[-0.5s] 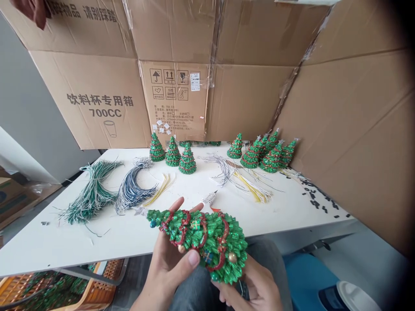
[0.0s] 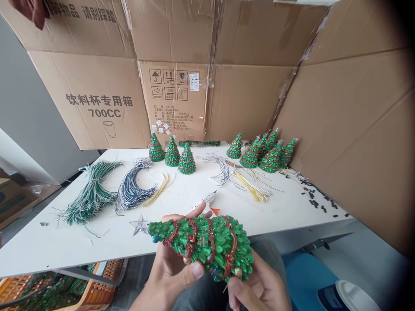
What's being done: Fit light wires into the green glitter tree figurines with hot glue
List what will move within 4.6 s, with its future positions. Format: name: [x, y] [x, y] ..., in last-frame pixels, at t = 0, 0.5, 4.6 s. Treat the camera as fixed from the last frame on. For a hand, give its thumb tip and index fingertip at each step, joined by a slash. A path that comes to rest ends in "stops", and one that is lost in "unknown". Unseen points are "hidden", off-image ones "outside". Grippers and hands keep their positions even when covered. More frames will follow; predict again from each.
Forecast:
green glitter tree figurine with star: [204, 244] [209, 237] [211, 241]
left hand: [199, 260]/[189, 216] [200, 246]/[184, 204] [199, 252]/[200, 217]

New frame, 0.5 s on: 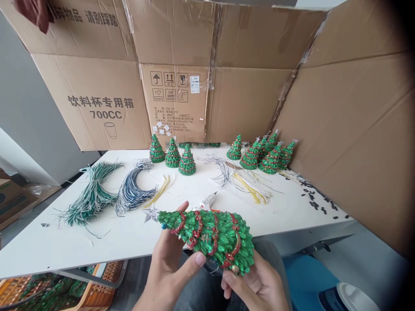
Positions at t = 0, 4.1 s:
left hand: [200, 247]/[185, 205] [199, 253]/[200, 218]
right hand: [228, 265]/[225, 266] [233, 286]/[222, 260]

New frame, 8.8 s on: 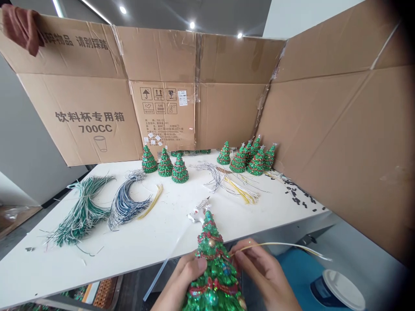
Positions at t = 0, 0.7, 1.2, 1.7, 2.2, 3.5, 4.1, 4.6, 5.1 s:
yellow and white light wire: [280, 244] [306, 266] [276, 286] [274, 300] [286, 294] [290, 302] [268, 248] [272, 265] [264, 277]
left hand: [204, 251]/[216, 247] [208, 249]/[200, 238] [211, 252]/[199, 241] [210, 250]/[197, 239] [222, 254]/[215, 254] [219, 256]/[206, 258] [223, 259]/[210, 256] [223, 258]/[211, 257] [202, 245]/[193, 238]
right hand: [237, 248]/[232, 255] [249, 258]/[242, 264] [241, 267]/[232, 271] [238, 281]/[230, 288] [233, 271]/[228, 284] [229, 269]/[227, 282] [234, 263]/[233, 276] [233, 269]/[230, 277] [236, 267]/[229, 256]

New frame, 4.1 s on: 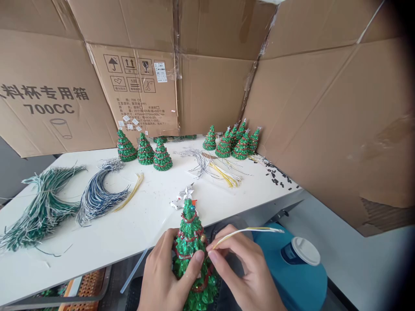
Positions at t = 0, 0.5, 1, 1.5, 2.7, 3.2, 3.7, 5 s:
green glitter tree figurine with star: [193, 259] [193, 259] [187, 253] [170, 238] [181, 245] [182, 246] [181, 245] [174, 242]
yellow and white light wire: [245, 230] [248, 246] [239, 260] [117, 246] hidden hidden hidden [168, 235]
left hand: [200, 246]/[188, 242] [200, 244]/[190, 243] [180, 233]/[173, 225] [154, 223]/[171, 225] [163, 225]/[179, 235] [171, 217]/[179, 216] [172, 215]/[178, 214] [159, 221]/[176, 222]
right hand: [211, 249]/[209, 261] [210, 255]/[206, 262] [212, 252]/[205, 244] [196, 275]/[181, 268] unknown

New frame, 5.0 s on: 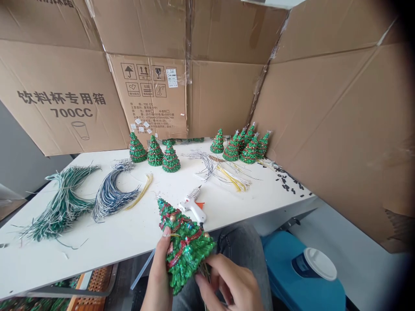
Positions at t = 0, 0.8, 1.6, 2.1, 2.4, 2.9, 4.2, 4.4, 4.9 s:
green glitter tree figurine with star: [184, 243] [198, 256] [194, 255] [201, 261] [204, 264] [201, 260] [200, 259] [200, 260] [197, 258]
right hand: [201, 271]/[198, 269] [209, 271]/[208, 282] [212, 277]/[207, 290] [228, 252]/[225, 263] [220, 258]/[215, 264] [224, 256]/[217, 263] [224, 262]/[215, 262] [224, 262]/[215, 257] [221, 260]/[211, 255]

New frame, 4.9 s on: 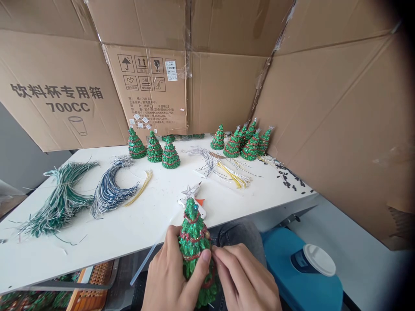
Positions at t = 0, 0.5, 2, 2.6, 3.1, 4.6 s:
left hand: [200, 250]/[192, 240] [201, 248]/[189, 236] [192, 247]/[182, 230] [186, 243]/[175, 226] [185, 239]/[174, 224] [198, 242]/[192, 241]
right hand: [221, 257]/[211, 252] [219, 256]/[212, 254] [221, 256]/[211, 260] [222, 261]/[206, 260] [226, 258]/[215, 258] [228, 248]/[218, 251]

